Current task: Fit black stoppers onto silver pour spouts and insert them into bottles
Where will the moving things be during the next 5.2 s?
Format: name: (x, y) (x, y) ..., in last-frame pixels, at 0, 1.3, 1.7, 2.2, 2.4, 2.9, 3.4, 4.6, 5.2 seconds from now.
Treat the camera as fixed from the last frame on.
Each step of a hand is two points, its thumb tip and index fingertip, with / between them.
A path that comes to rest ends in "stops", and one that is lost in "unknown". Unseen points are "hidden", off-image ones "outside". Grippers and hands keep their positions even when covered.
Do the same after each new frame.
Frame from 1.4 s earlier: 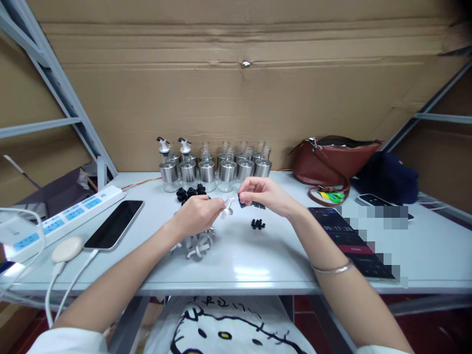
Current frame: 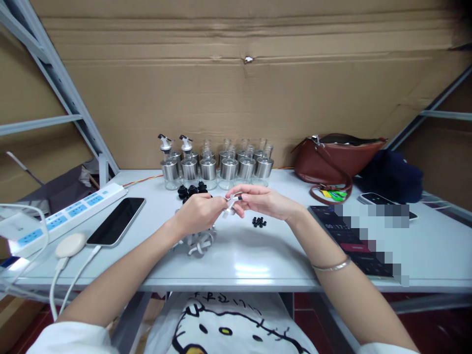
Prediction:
silver pour spout: (231, 206) (231, 203) (231, 204) (233, 207) (234, 210) (244, 190) (243, 193) (241, 194) (242, 190)
left hand: (220, 205)/(226, 209) (221, 204)/(227, 207) (219, 205)/(227, 207) (223, 205)/(227, 212) (227, 208)/(231, 212) (196, 178)/(199, 176) (197, 186)/(200, 187) (199, 188)/(203, 189) (198, 181)/(199, 183)
right hand: (241, 197)/(228, 198) (241, 190)/(228, 195) (237, 187)/(246, 199) (230, 193)/(239, 210) (224, 197)/(236, 213) (241, 175)/(252, 194) stops

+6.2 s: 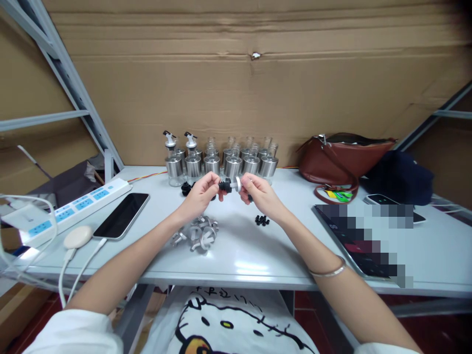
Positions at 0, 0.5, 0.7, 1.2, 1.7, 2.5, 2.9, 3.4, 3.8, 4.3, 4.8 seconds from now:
silver pour spout: (237, 185) (236, 186) (237, 187) (238, 190) (235, 197) (245, 189) (243, 191) hidden hidden hidden hidden
black ribbed stopper: (226, 185) (226, 187) (228, 188) (229, 191) (226, 196) (238, 187) (235, 190) (229, 191) (226, 192) (228, 196) (229, 197)
left hand: (223, 184)/(216, 188) (227, 186)/(217, 190) (229, 187)/(219, 191) (229, 189)/(221, 193) (228, 195)/(222, 198) (232, 193)/(224, 195) (231, 193)/(230, 184) (226, 193)/(223, 179) (225, 197)/(220, 181) (226, 203)/(221, 182) (226, 204)/(219, 183)
right hand: (242, 176)/(244, 192) (241, 179)/(242, 192) (241, 178)/(242, 187) (241, 185)/(240, 188) (237, 199)/(236, 197) (245, 173)/(240, 197) (237, 177)/(235, 199) (232, 183)/(233, 190) (229, 195)/(228, 188) (231, 202)/(226, 194) (233, 205)/(229, 197)

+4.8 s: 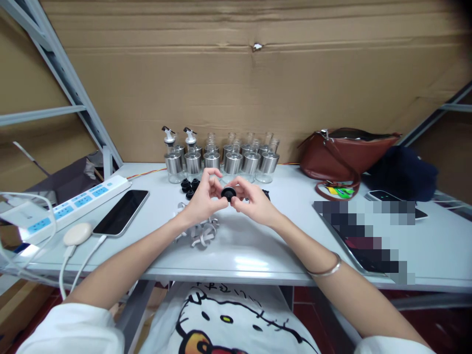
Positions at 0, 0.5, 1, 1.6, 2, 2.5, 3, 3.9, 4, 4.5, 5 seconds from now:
silver pour spout: hidden (230, 199) (230, 188) (231, 173) (228, 176) (227, 174) stops
black ribbed stopper: (229, 194) (229, 193) (228, 185) (229, 183) (227, 187) (227, 187) (228, 188) (226, 185) (226, 185) (227, 188) (224, 185)
left hand: (226, 201)/(219, 180) (227, 200)/(217, 186) (224, 193)/(220, 180) (232, 193)/(231, 176) (230, 194)/(230, 181) (226, 194)/(236, 180) (229, 194)/(235, 180) (229, 192)/(233, 178) (230, 192)/(232, 179) (232, 196)/(232, 182) (230, 190)/(230, 179)
right hand: (233, 201)/(229, 193) (233, 202)/(232, 195) (227, 193)/(228, 182) (231, 189)/(238, 184) (232, 187)/(231, 185) (233, 186)/(231, 182) (234, 184)/(231, 181) (257, 169)/(249, 169) (264, 172)/(257, 173) (274, 192)/(269, 192) (274, 191)/(271, 191)

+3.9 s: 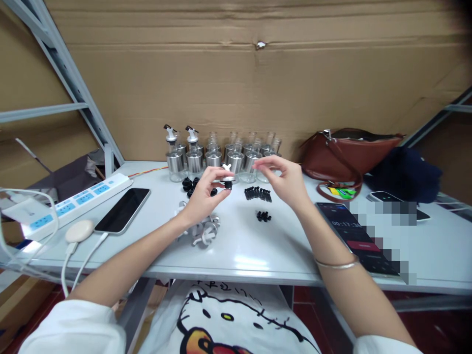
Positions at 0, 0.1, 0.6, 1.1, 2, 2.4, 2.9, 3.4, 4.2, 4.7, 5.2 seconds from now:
silver pour spout: (228, 172) (227, 172) (228, 176) (227, 174) (243, 198) (243, 197) (244, 194) (243, 193) stops
black ribbed stopper: (228, 184) (228, 184) (228, 187) (226, 184) (236, 205) stops
black flip lever: (268, 196) (268, 196) (268, 196) (269, 193) (246, 186) (246, 186) (244, 183) stops
left hand: (231, 191)/(235, 178) (232, 191)/(234, 178) (234, 195)/(234, 181) (232, 189)/(233, 178) (241, 213)/(249, 206) (241, 214)/(251, 207) (241, 211)/(250, 203) (242, 212)/(250, 203) (240, 209)/(247, 200) (241, 210)/(246, 198) (244, 211)/(245, 198)
right hand: (259, 168)/(251, 168) (266, 172)/(259, 172) (275, 192)/(270, 191) (275, 190)/(272, 191) (247, 185)/(245, 185) (246, 186)/(243, 185) (246, 186)/(240, 182) (245, 184)/(244, 181) (241, 184)/(244, 181) (247, 181)/(239, 178) (249, 185)/(238, 191)

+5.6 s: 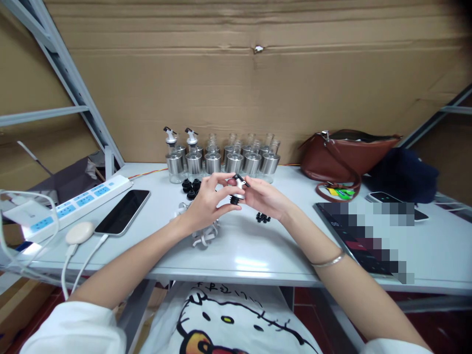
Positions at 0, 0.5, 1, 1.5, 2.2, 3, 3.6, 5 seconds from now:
silver pour spout: (240, 188) (237, 187) (239, 193) (241, 198) (239, 194) (238, 191) (239, 192) (238, 186)
black ribbed stopper: (235, 200) (232, 198) (234, 204) (235, 210) (233, 204) (229, 201) (229, 201) (231, 195)
black flip lever: (240, 178) (238, 176) (242, 184) (245, 189) (243, 183) (245, 184) (245, 185) (243, 177)
left hand: (241, 207)/(242, 194) (238, 204)/(239, 192) (238, 210)/(241, 202) (239, 213)/(241, 206) (237, 209)/(241, 203) (233, 204)/(238, 201) (236, 205)/(238, 199) (234, 200)/(237, 192)
right hand: (244, 177)/(233, 183) (246, 179)/(239, 179) (249, 190)/(237, 189) (250, 195)/(239, 197) (246, 192)/(236, 192) (249, 191)/(233, 176) (249, 192)/(235, 184) (239, 185)/(230, 184)

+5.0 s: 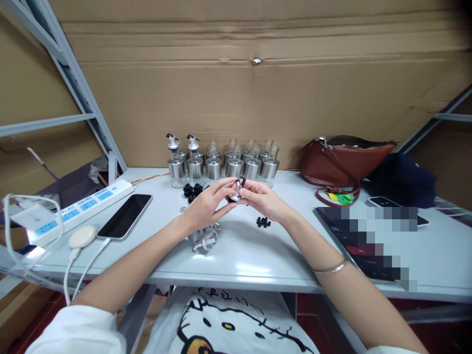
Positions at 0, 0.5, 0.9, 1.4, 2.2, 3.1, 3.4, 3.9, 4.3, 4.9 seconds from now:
silver pour spout: (237, 191) (247, 182) (249, 181) (259, 165) (271, 155) (250, 178) (248, 177) (244, 178) (244, 180) (243, 184)
black ribbed stopper: (232, 200) (247, 190) (249, 189) (258, 170) (270, 162) (249, 184) (247, 184) (243, 185) (244, 187) (243, 193)
black flip lever: (243, 182) (248, 172) (248, 168) (260, 152) (279, 147) (255, 165) (252, 164) (249, 165) (246, 166) (243, 171)
glass bottle with steel sleeve: (214, 168) (214, 168) (215, 170) (217, 168) (251, 217) (245, 229) (242, 224) stops
left hand: (234, 205)/(237, 197) (212, 174)/(213, 153) (216, 172)/(222, 158) (217, 168)/(225, 159) (257, 206)/(259, 201) (253, 225)/(238, 198) (253, 227)/(237, 171) (252, 228)/(244, 173) (252, 228)/(243, 178) (250, 227)/(239, 186)
right hand: (239, 190)/(231, 189) (248, 175)/(244, 180) (250, 173)/(249, 168) (255, 171)/(257, 159) (269, 174)/(273, 152) (243, 192)/(244, 177) (243, 192)/(248, 175) (242, 192)/(244, 178) (243, 191)/(242, 180) (242, 193)/(244, 187)

